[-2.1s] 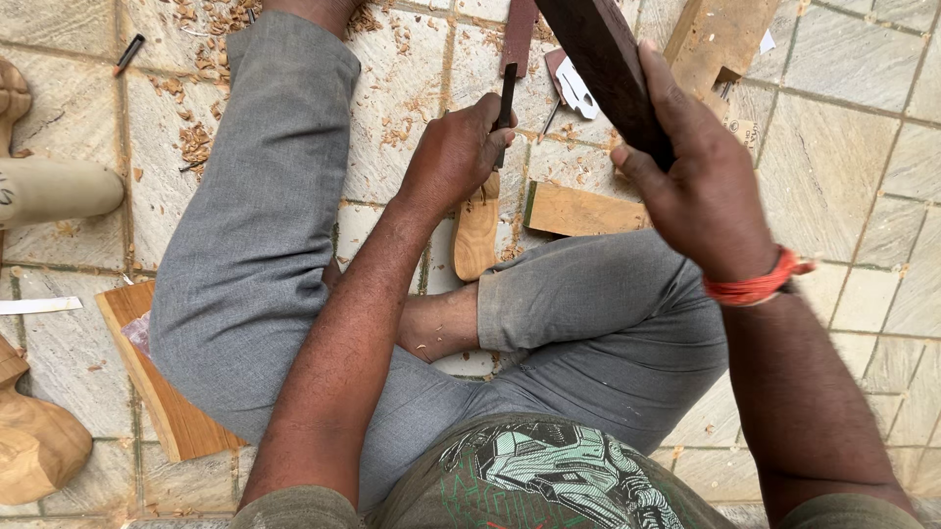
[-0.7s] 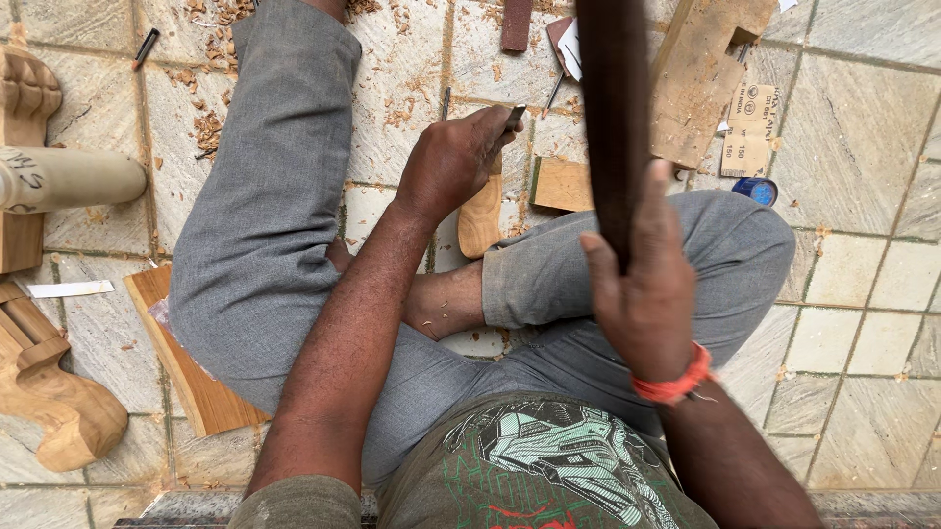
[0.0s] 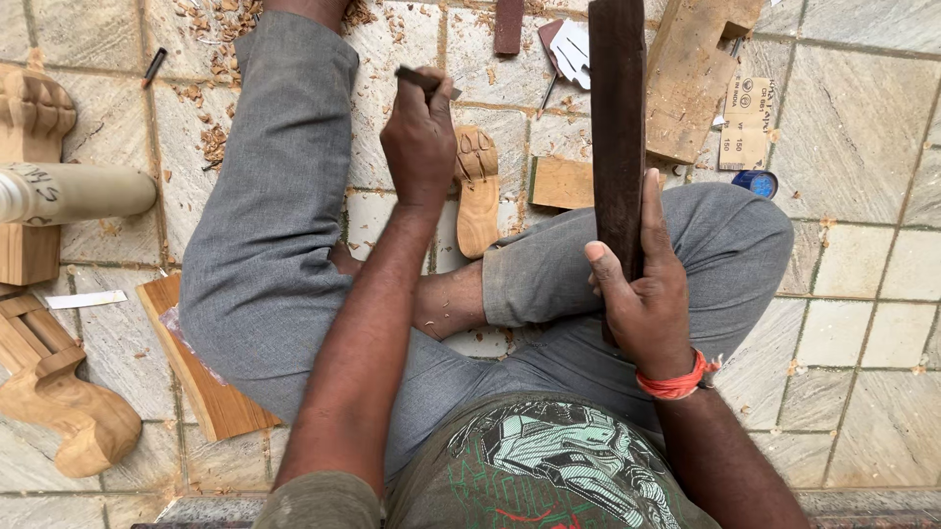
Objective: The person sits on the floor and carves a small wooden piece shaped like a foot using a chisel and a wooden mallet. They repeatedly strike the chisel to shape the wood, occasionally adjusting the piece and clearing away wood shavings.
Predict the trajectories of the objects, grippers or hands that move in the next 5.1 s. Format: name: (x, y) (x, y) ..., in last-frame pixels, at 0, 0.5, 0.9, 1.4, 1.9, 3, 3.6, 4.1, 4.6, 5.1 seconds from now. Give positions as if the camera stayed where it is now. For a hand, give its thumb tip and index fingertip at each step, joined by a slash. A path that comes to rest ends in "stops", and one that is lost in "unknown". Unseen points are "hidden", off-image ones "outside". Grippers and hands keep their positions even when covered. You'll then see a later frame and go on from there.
dark wooden mallet: (617, 154) (638, 177) (641, 187) (693, 220) (639, 241) (565, 215) (553, 213) (614, 175) (611, 171) (608, 167)
flat steel chisel: (426, 82) (420, 122) (522, 218) (496, 197) (508, 224) (491, 224) (487, 205) (379, 147) (383, 114) (386, 127)
left hand: (444, 84)/(437, 74) (447, 121)/(446, 110) (534, 183)/(545, 175) (531, 184)/(532, 189) (524, 184)/(525, 190) (519, 178)/(519, 183) (511, 164)/(513, 166) (449, 112)/(445, 112) (452, 99)/(445, 91) (437, 103)/(433, 65)
right hand: (590, 251)/(655, 174) (599, 243)/(655, 166) (596, 254)/(667, 184) (601, 301)/(698, 261) (554, 297)/(649, 256) (522, 285)/(593, 229) (514, 286)/(577, 222) (577, 233)/(634, 176) (573, 233)/(629, 174) (569, 234)/(624, 172)

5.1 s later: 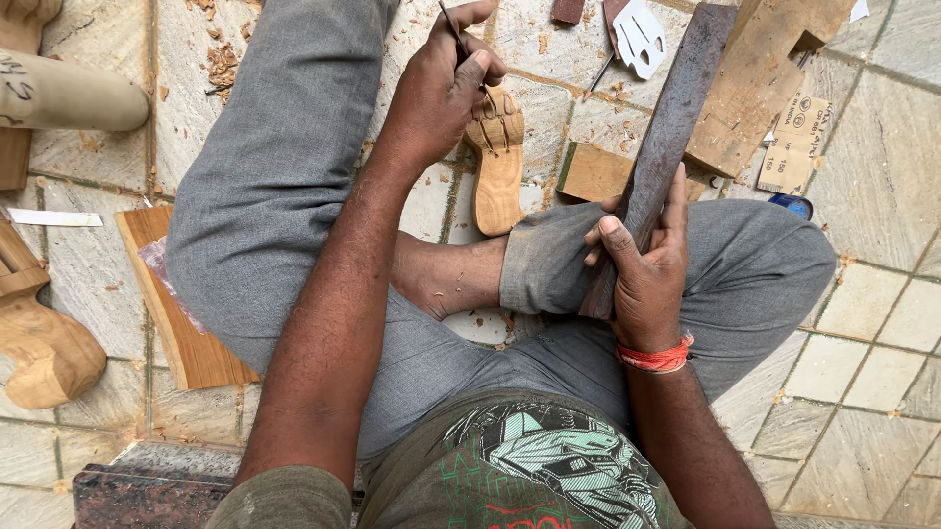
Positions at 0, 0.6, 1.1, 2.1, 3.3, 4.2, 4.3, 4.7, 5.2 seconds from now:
dark wooden mallet: (662, 154) (653, 170) (656, 169) (684, 73) (686, 191) (621, 207) (633, 227) (614, 206) (596, 220)
flat steel chisel: (463, 51) (410, 85) (399, 73) stops
thin dark chisel: (448, 104) (448, 104) (448, 104) (467, 28) (527, 187) (517, 171) (523, 167) (515, 162) (507, 165)
left hand: (486, 51)/(488, 6) (391, 106)/(393, 103) (444, 134)/(422, 121) (484, 57)/(473, 27) (526, 190)/(538, 168) (523, 176)/(533, 155) (519, 176)/(533, 155) (518, 172)/(531, 155) (508, 174)/(524, 162)
right hand: (606, 220)/(674, 163) (614, 224)/(665, 165) (618, 221)/(663, 162) (640, 178)/(658, 137) (689, 155)/(723, 125) (639, 198)/(641, 168) (624, 192)/(633, 173) (637, 206)/(642, 170) (629, 221)/(631, 182)

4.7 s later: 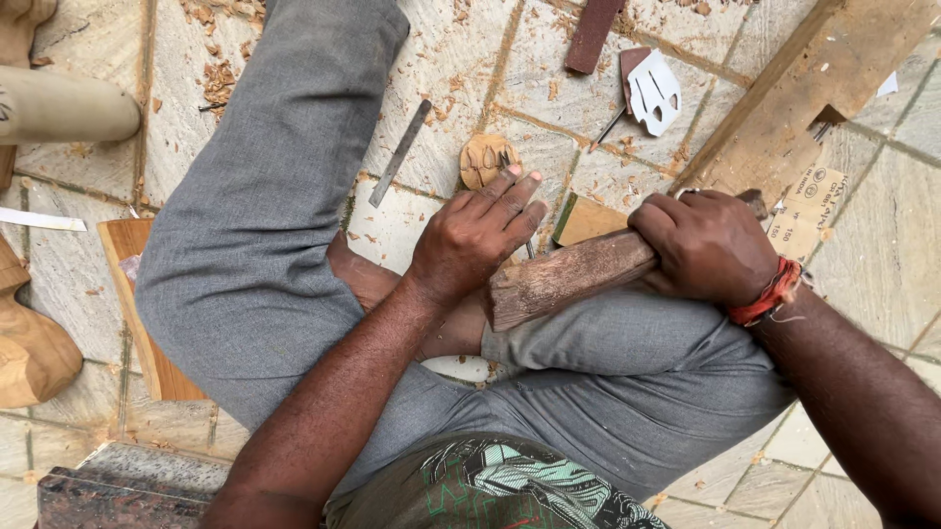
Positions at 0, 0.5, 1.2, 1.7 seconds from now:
dark wooden mallet: (617, 259) (598, 273) (727, 147) (744, 123)
thin dark chisel: (519, 210) (510, 215) (457, 95) (479, 91)
left hand: (522, 218)/(537, 203) (511, 221)/(529, 211) (491, 106)/(485, 95) (498, 116)/(491, 92)
right hand: (642, 261)/(651, 228) (631, 278)/(638, 240) (703, 190)/(753, 180) (722, 182)/(779, 179)

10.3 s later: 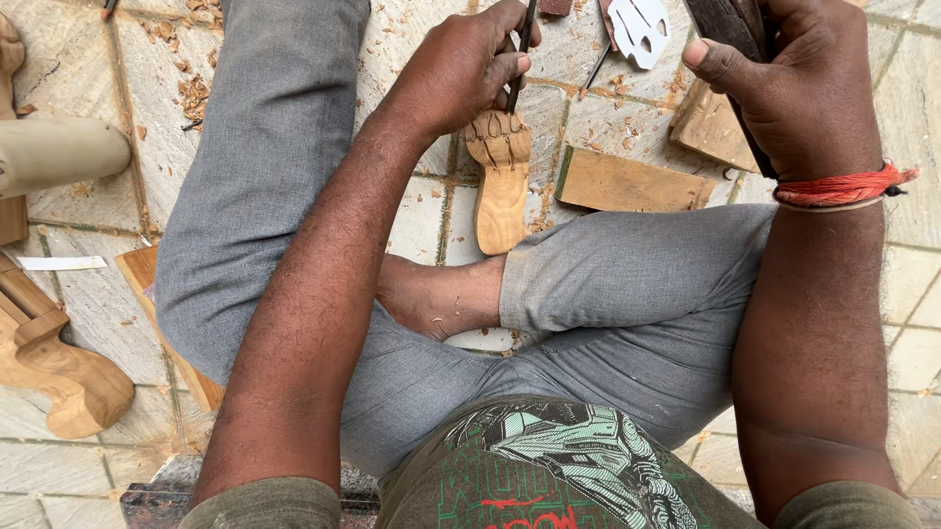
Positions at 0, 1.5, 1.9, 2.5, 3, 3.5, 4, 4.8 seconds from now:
dark wooden mallet: (732, 41) hidden hidden (675, 16) (774, 80) (780, 72) (779, 68) (771, 43)
thin dark chisel: (522, 53) (523, 64) (519, 63) (512, 65) (422, 125) (446, 150) (431, 149) (466, 164)
left hand: (528, 58)/(531, 41) (529, 69)/(510, 58) (528, 70)/(508, 60) (521, 93)/(507, 87) (442, 126)/(433, 116) (455, 164)/(441, 153) (443, 156)/(429, 144) (420, 136)/(412, 124)

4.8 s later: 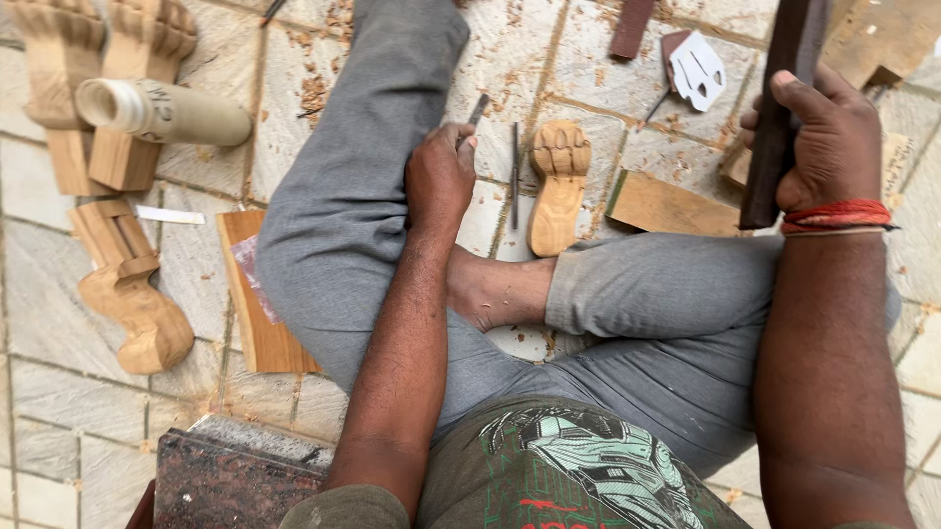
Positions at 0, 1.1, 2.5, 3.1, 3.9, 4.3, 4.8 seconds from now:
dark wooden mallet: (782, 96) (767, 55) (838, 70) (834, 40) (857, 1) (854, 4) (842, 6)
bunch of small chisels: hidden hidden (185, 30) outside outside stops
left hand: (474, 143)/(469, 133) (313, 121)/(328, 98) (224, 65)/(207, 66) (513, 7)/outside outside outside outside
right hand: (782, 76)/(780, 59) (761, 55)/(760, 54) (884, 32)/(830, 51) (878, 2)/(820, 27) outside/(832, 6) outside/(833, 7) outside/(821, 10)

